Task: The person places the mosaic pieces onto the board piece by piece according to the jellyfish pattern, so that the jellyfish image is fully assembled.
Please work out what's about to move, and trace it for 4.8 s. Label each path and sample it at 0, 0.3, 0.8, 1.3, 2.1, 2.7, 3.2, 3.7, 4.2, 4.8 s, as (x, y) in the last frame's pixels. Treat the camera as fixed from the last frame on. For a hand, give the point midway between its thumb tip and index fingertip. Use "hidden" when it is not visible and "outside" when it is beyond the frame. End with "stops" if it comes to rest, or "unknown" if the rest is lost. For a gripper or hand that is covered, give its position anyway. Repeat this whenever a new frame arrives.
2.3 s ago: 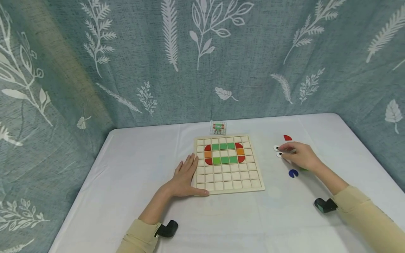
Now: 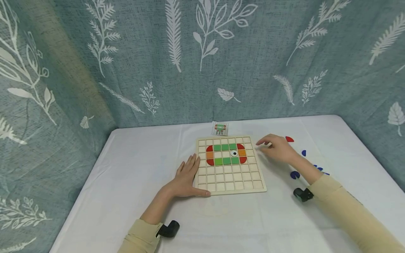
white round eye piece: (279, 149) (279, 149) (276, 153) (251, 152) (217, 154) stops
light green square tile: (307, 170) (307, 170) (307, 170) (307, 170) (307, 170) (307, 169) (307, 168) (303, 169) (261, 166) (227, 168)
right hand: (249, 146) (267, 150) (264, 153) (241, 152) (209, 155) (254, 156) (296, 168) (291, 169) (253, 166) (220, 169)

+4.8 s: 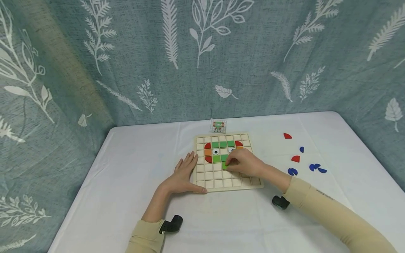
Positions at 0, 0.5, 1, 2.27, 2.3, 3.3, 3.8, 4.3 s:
red quarter-circle tile: (296, 159) (296, 159) hidden (268, 161) (264, 161) (234, 165) stops
red quarter-circle tile: (287, 136) (287, 136) (287, 136) (287, 136) (287, 136) (287, 136) (288, 135) (279, 140)
right hand: (218, 167) (222, 165) (266, 159) (256, 161) (253, 161) (231, 159) (274, 136) (269, 139)

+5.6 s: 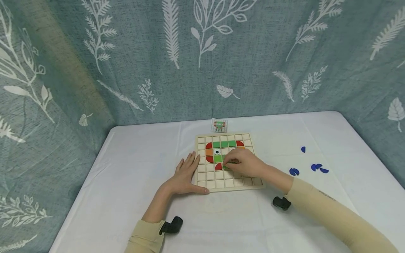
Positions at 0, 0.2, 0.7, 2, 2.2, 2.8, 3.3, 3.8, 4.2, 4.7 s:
blue half-circle tile: (303, 149) (303, 149) (304, 150) (265, 159) (246, 169) (234, 172) stops
right hand: (218, 165) (236, 160) (290, 150) (254, 160) (237, 168) (226, 173) (254, 165) (280, 171) (275, 168) (273, 168)

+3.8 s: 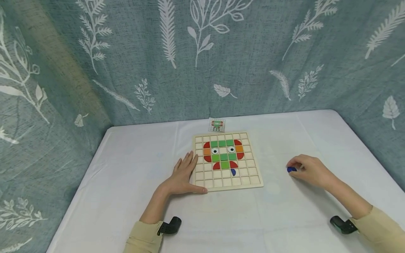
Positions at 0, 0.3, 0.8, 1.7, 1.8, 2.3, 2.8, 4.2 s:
blue half-circle tile: (290, 170) (285, 166) (282, 166) (238, 182) stops
blue half-circle tile: (294, 169) (294, 169) (294, 169) (294, 169) (294, 169) (294, 169) hidden (273, 171)
right hand: (277, 169) (273, 167) (270, 167) (226, 179) (226, 179) (226, 180) (251, 171) (259, 172)

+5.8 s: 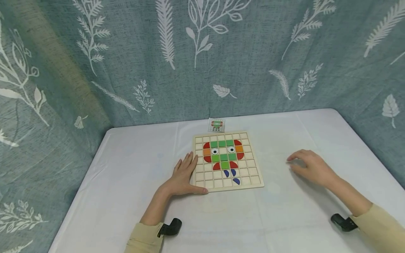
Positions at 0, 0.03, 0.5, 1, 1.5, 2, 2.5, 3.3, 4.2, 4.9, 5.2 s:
blue half-circle tile: hidden hidden hidden (295, 169) (252, 174) (228, 181) stops
blue half-circle tile: (315, 164) (315, 164) (315, 164) (315, 164) (315, 164) (315, 164) (308, 165) (297, 165) (218, 173) stops
right hand: (277, 163) (282, 163) (287, 162) (281, 167) (241, 176) (218, 180) (284, 164) (283, 165) (207, 174) (233, 166) (286, 163)

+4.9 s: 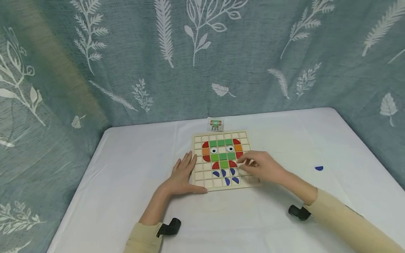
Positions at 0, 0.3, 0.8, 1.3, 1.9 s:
blue half-circle tile: (319, 168) (316, 166) (311, 164) (291, 164) hidden
right hand: (231, 165) (285, 162) (295, 164) (275, 163) unknown

